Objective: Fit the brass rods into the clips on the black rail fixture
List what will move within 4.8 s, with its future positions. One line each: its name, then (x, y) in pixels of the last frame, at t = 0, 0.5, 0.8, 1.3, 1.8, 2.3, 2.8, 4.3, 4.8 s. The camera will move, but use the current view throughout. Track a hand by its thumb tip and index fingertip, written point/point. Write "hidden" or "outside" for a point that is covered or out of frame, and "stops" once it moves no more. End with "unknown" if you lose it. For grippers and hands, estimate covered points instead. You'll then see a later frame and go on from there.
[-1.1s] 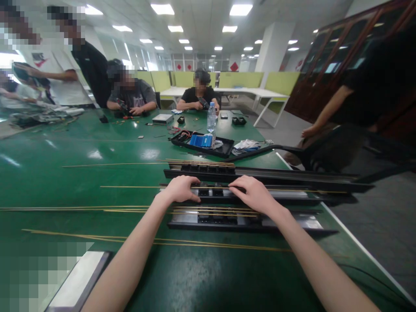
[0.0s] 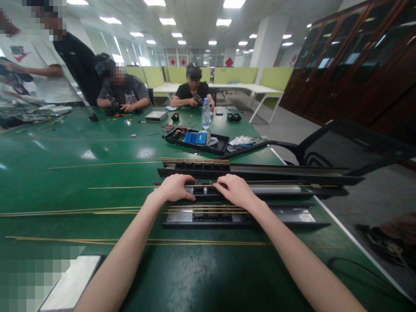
right hand: (215, 184)/(219, 189) (215, 185)/(219, 189) (216, 185)/(221, 188) (218, 185)/(221, 188) (220, 185)/(222, 188) (224, 185)/(226, 188) (225, 185)/(227, 189) (230, 185)/(231, 189) (231, 185)/(231, 189)

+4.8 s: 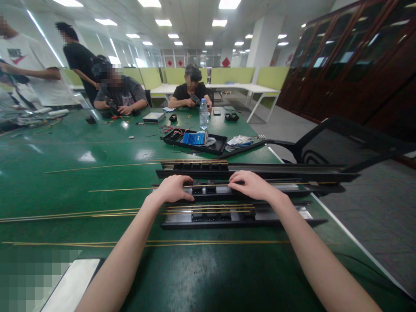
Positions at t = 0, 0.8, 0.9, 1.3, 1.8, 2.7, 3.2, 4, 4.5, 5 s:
right hand: (229, 184)/(229, 188) (212, 184)/(216, 188) (212, 184)/(216, 188) (213, 185)/(216, 188) (213, 185)/(217, 188) (214, 185)/(217, 188) (215, 185)/(218, 188) (218, 186)/(221, 188) (220, 185)/(223, 188) (227, 184)/(229, 188)

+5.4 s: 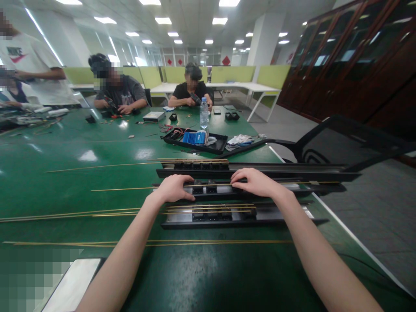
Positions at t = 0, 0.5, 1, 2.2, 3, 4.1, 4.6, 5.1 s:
right hand: (233, 184)/(232, 186) (232, 182)/(230, 182) (213, 184)/(216, 187) (213, 184)/(217, 188) (213, 184)/(217, 188) (214, 184)/(217, 187) (216, 184)/(219, 187) (218, 184)/(220, 187)

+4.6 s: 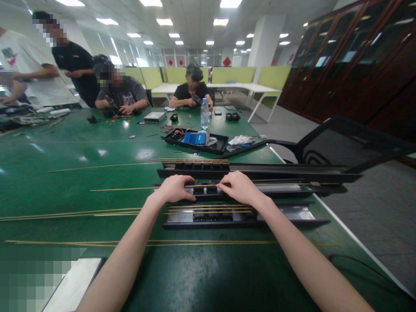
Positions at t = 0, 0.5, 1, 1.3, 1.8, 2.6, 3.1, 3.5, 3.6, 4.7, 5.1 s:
right hand: (217, 185)/(220, 188) (219, 185)/(221, 188) (220, 185)/(222, 188) (221, 185)/(224, 189) (223, 185)/(225, 189) (226, 185)/(228, 189) (228, 185)/(231, 189) (230, 185)/(231, 189) (230, 185)/(232, 189) (215, 184)/(218, 188) (213, 184)/(219, 190)

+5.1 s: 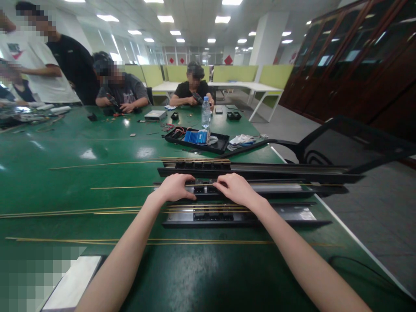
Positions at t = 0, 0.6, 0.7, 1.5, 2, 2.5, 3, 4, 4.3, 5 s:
right hand: (214, 184)/(219, 189) (214, 183)/(220, 188) (214, 184)/(219, 188) (216, 184)/(219, 188) (217, 184)/(220, 188) (218, 184)/(221, 187) (220, 184)/(223, 188) (223, 185)/(225, 188) (225, 184)/(228, 188) (228, 185)/(230, 189)

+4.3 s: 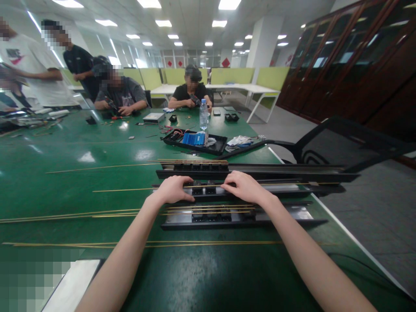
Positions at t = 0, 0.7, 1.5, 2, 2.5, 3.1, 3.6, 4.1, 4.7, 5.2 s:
right hand: (222, 185)/(225, 189) (225, 185)/(227, 190) (227, 186)/(229, 190) (228, 186)/(229, 190) (229, 185)/(229, 188) (215, 184)/(217, 187) stops

